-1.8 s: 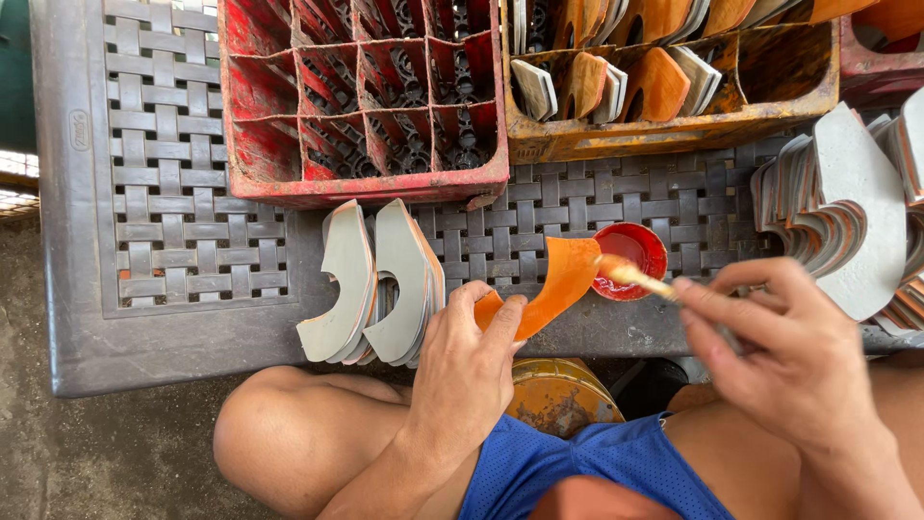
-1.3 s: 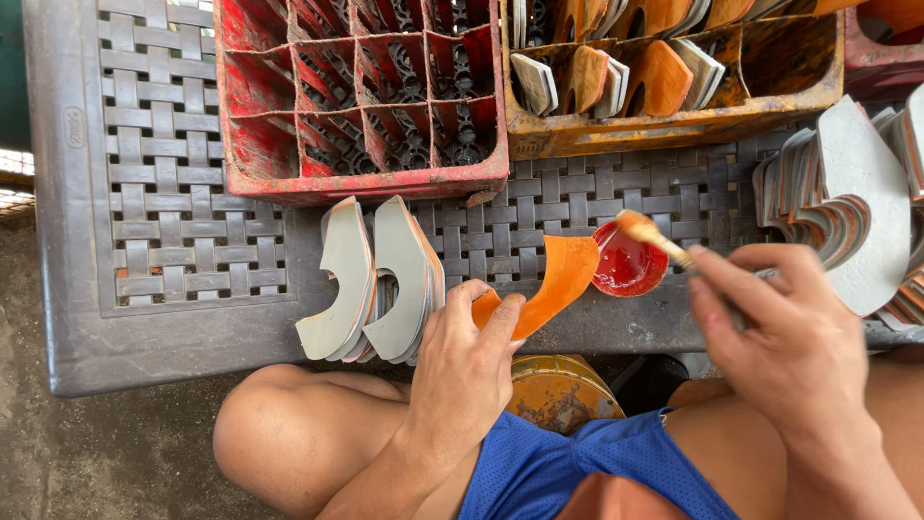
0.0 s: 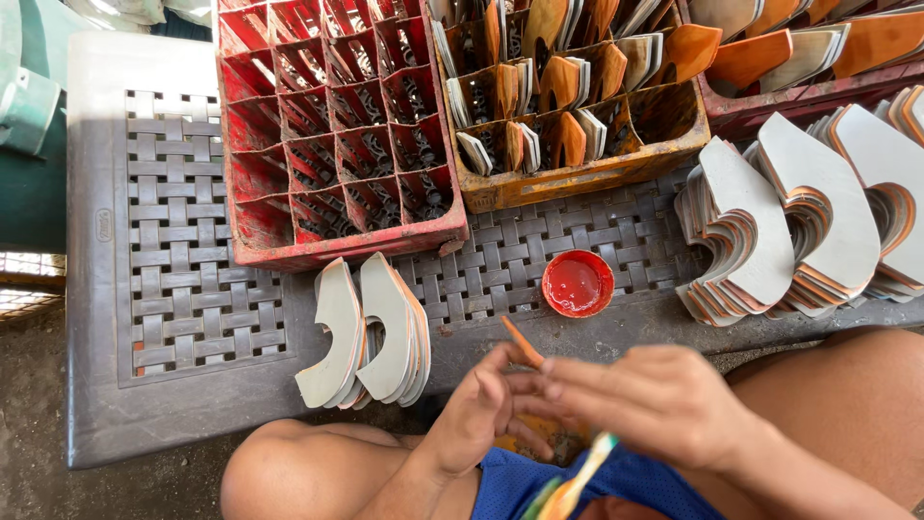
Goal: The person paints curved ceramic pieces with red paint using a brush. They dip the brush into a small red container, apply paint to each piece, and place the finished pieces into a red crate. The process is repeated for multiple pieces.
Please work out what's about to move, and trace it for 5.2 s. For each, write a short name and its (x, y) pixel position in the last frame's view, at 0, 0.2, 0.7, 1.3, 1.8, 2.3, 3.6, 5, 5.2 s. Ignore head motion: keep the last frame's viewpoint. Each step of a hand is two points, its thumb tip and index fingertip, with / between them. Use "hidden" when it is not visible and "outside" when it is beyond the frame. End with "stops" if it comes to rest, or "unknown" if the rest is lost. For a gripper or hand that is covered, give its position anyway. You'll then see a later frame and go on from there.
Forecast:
green and white toothbrush: (583, 474) (772, 379) (648, 145) (638, 145) (760, 125) (746, 271) (639, 264) (586, 283) (598, 282)
glossy orange curved piece: (525, 347) (648, 250) (640, 111) (627, 117) (631, 127) stops
bunch of grey curved pieces: (342, 331) (342, 331) (342, 331) (342, 331) (342, 331) (328, 318) (546, 317) (522, 337) (535, 329)
pale orange curved piece: hidden hidden hidden hidden hidden hidden (500, 329) (483, 296) (483, 296)
left hand: (479, 379)/(539, 366) (519, 423)/(577, 437) (545, 431)/(567, 425) (535, 438)/(568, 436) (534, 440)/(564, 433) (346, 344)/(321, 334) (481, 358)/(479, 340) (519, 393)/(501, 367) (530, 390)/(515, 361)
right hand: (590, 414)/(563, 379) (710, 296)/(712, 257) (678, 144)/(667, 96) (675, 156)/(652, 97) (699, 150)/(784, 72) (677, 277)/(695, 242) (579, 302)/(578, 299) (532, 319)/(532, 270) (553, 309)/(543, 269)

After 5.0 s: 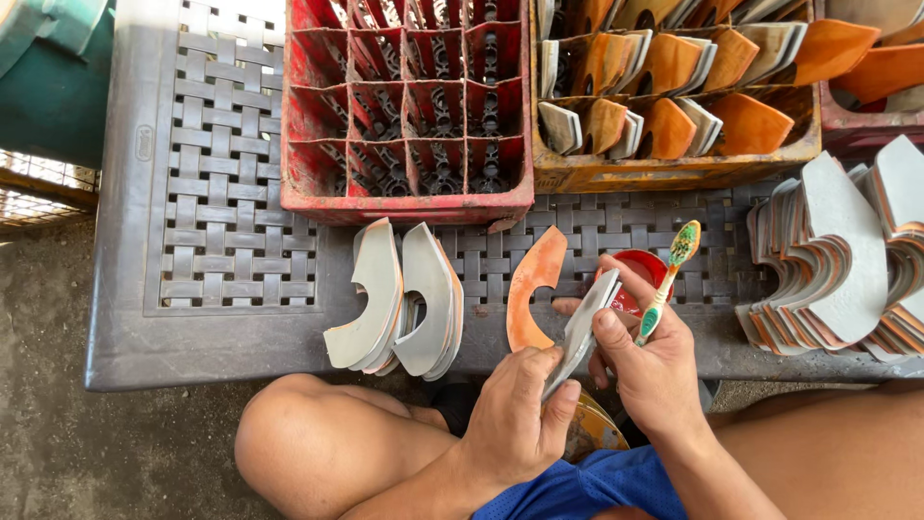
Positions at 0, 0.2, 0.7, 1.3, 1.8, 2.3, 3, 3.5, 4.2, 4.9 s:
green and white toothbrush: (666, 285) (679, 285) (716, 284) (668, 290) (695, 296) (645, 327) (699, 280) (681, 236) (697, 223) (642, 319)
bunch of grey curved pieces: (582, 329) (599, 324) (621, 334) (502, 259) (487, 259) (398, 357) (596, 278) (610, 244) (590, 254) (579, 259)
left hand: (578, 389)/(561, 357) (590, 387)/(576, 354) (610, 403)/(574, 349) (493, 318)/(494, 297) (465, 313)/(484, 310) (377, 414)/(408, 391) (567, 313)/(589, 325) (583, 292)/(603, 298) (554, 304)/(576, 311) (543, 301)/(570, 311)
right hand: (601, 312)/(602, 261) (625, 306)/(615, 262) (646, 311)/(654, 261) (693, 321)/(693, 297) (710, 326)/(717, 302) (677, 350)/(671, 336) (730, 332)/(728, 291) (697, 281)/(700, 247) (710, 260)/(715, 226) (686, 352)/(658, 311)

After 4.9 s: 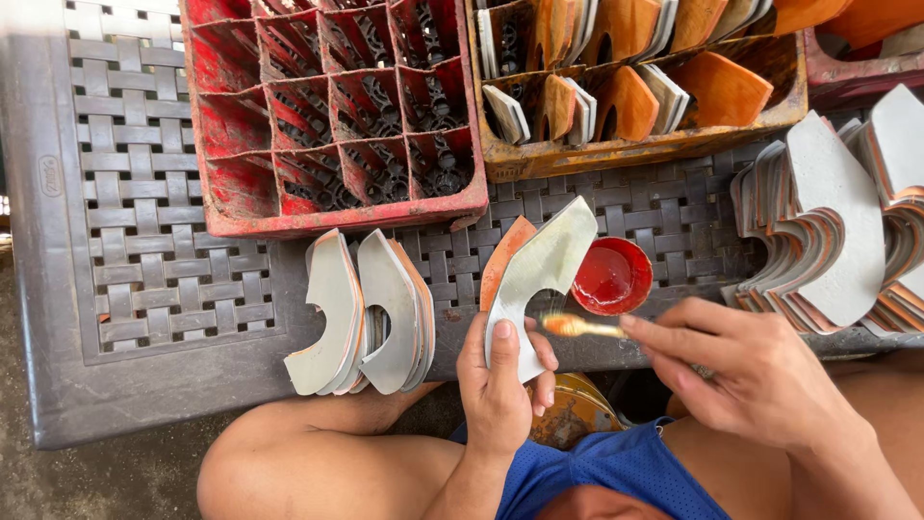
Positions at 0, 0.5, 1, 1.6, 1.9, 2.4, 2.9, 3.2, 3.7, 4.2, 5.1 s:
green and white toothbrush: (609, 331) (558, 347) (562, 355) (591, 293) (583, 290) (672, 248) (651, 303) (660, 302) (626, 331) (756, 305) (633, 284)
bunch of grey curved pieces: (534, 272) (531, 279) (546, 285) (532, 289) (526, 286) (516, 282) (495, 272) (490, 290) (503, 283) (518, 296) (555, 310)
left hand: (499, 323)/(532, 325) (463, 370)/(533, 324) (461, 377)/(540, 332) (449, 381)/(534, 329) (454, 370)/(527, 327) (456, 337)/(508, 323) (480, 372)/(508, 331) (498, 386)/(472, 332) (498, 350)/(470, 321) (510, 366)/(477, 335) (533, 372)/(503, 349)
right hand: (658, 364)/(624, 323) (612, 379)/(577, 342) (607, 381)/(575, 339) (639, 328)/(624, 285) (615, 332)/(604, 291) (685, 284)/(690, 246) (667, 324)/(675, 305) (673, 321)/(678, 301) (646, 361)/(649, 336) (801, 332)/(781, 309) (679, 319)/(652, 284)

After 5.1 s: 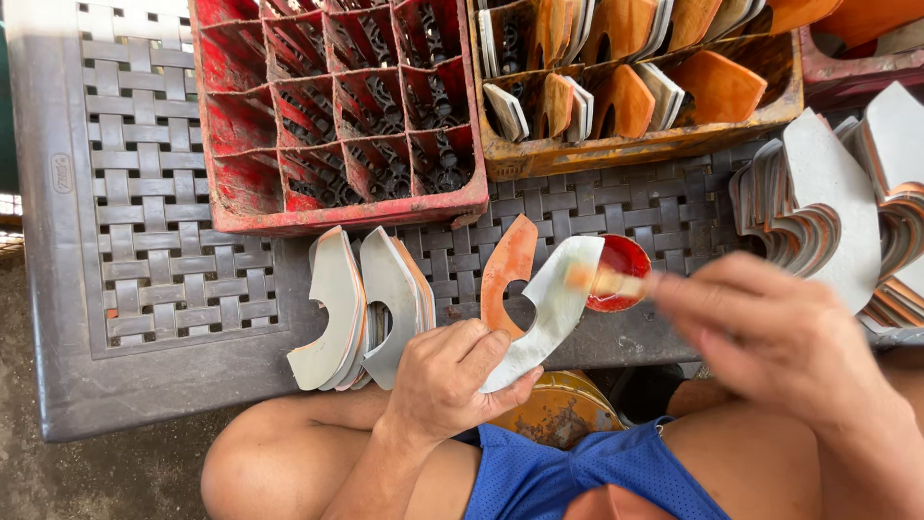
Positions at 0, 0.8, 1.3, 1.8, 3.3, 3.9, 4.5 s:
green and white toothbrush: (632, 286) (583, 313) (599, 308) (685, 245) (590, 355) (627, 404) (720, 316)
bunch of grey curved pieces: (556, 311) (554, 311) (562, 315) (566, 318) (550, 303) (576, 354) (591, 316)
left hand: (533, 371)/(504, 348) (540, 372)/(513, 347) (540, 374)/(511, 351) (541, 381)/(509, 354) (555, 411)/(490, 300) (565, 448)/(537, 314) (636, 424)/(596, 317)
right hand: (677, 321)/(651, 286) (622, 347)/(605, 311) (632, 336)/(618, 306) (710, 279)/(718, 250) (635, 381)/(600, 346) (631, 428)/(597, 334) (598, 379)/(627, 314)

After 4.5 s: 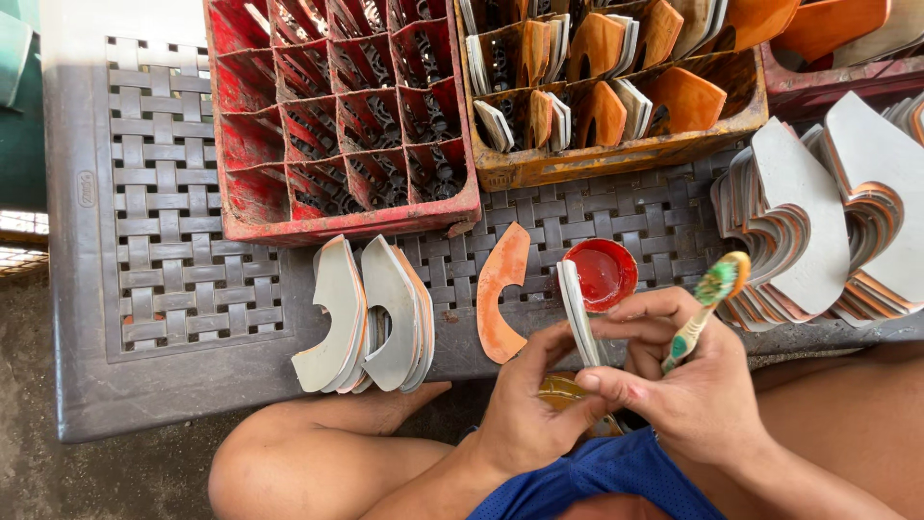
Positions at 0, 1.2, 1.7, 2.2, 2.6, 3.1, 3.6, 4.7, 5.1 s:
green and white toothbrush: (700, 315) (617, 329) (677, 298) (586, 310) (568, 332) (604, 278) (582, 315) (598, 326) (618, 293)
bunch of grey curved pieces: (579, 318) (491, 302) (493, 310) (527, 344) (530, 347) (522, 339) (517, 346) (548, 329) (560, 324)
left hand: (624, 422)/(583, 319) (515, 353)/(508, 301) (504, 358)/(515, 309) (516, 393)/(551, 344) (523, 407)/(555, 355) (532, 413)/(551, 352) (534, 413)/(544, 352) (488, 376)/(512, 321) (494, 373)/(519, 326)
right hand: (587, 379)/(614, 315) (635, 364)/(643, 337) (723, 313)/(685, 301) (600, 326)/(590, 301) (599, 351)/(581, 322) (611, 308)/(607, 283) (595, 326)/(592, 290) (635, 342)/(619, 309) (649, 319)/(642, 297)

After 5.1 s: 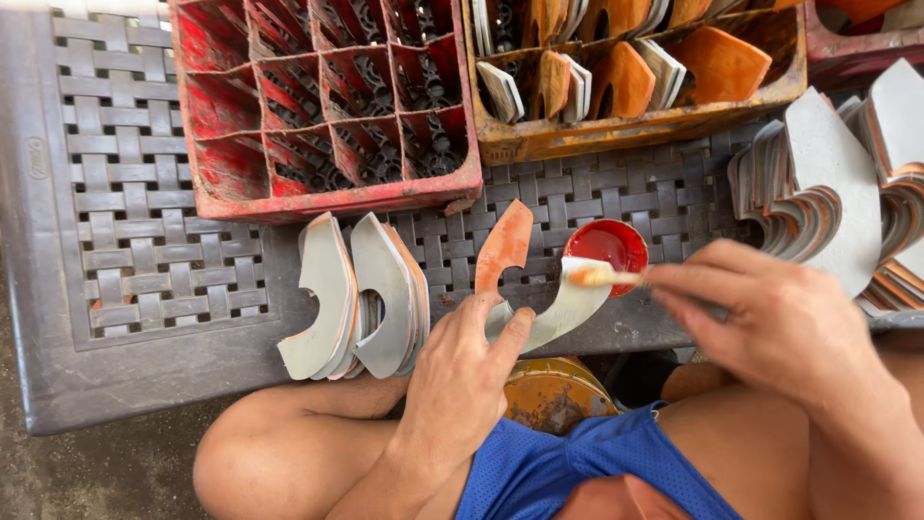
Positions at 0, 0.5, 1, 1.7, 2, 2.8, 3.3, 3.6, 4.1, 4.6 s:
green and white toothbrush: (630, 277) (634, 305) (646, 273) (585, 322) (600, 292) (652, 266) (567, 453) (570, 497) outside (808, 67)
bunch of grey curved pieces: (566, 309) (573, 327) (561, 304) (542, 295) (544, 300) (547, 300) (518, 298) (552, 327) outside (788, 15)
left hand: (495, 361)/(522, 312) (488, 365)/(529, 316) (489, 356)/(519, 303) (491, 351)/(506, 299) (485, 354)/(504, 301) (485, 353)/(508, 304) (516, 355)/(533, 302) (522, 361)/(565, 320) (583, 429)/(607, 364) (580, 393)/(591, 340)
right hand: (662, 306)/(656, 281) (666, 312)/(650, 282) (674, 301)/(665, 269) (628, 344)/(611, 316) (633, 319)/(616, 292) (663, 292)/(664, 260) (612, 417)/(561, 384) (606, 440)/(557, 407) outside (797, 83)/(808, 5)

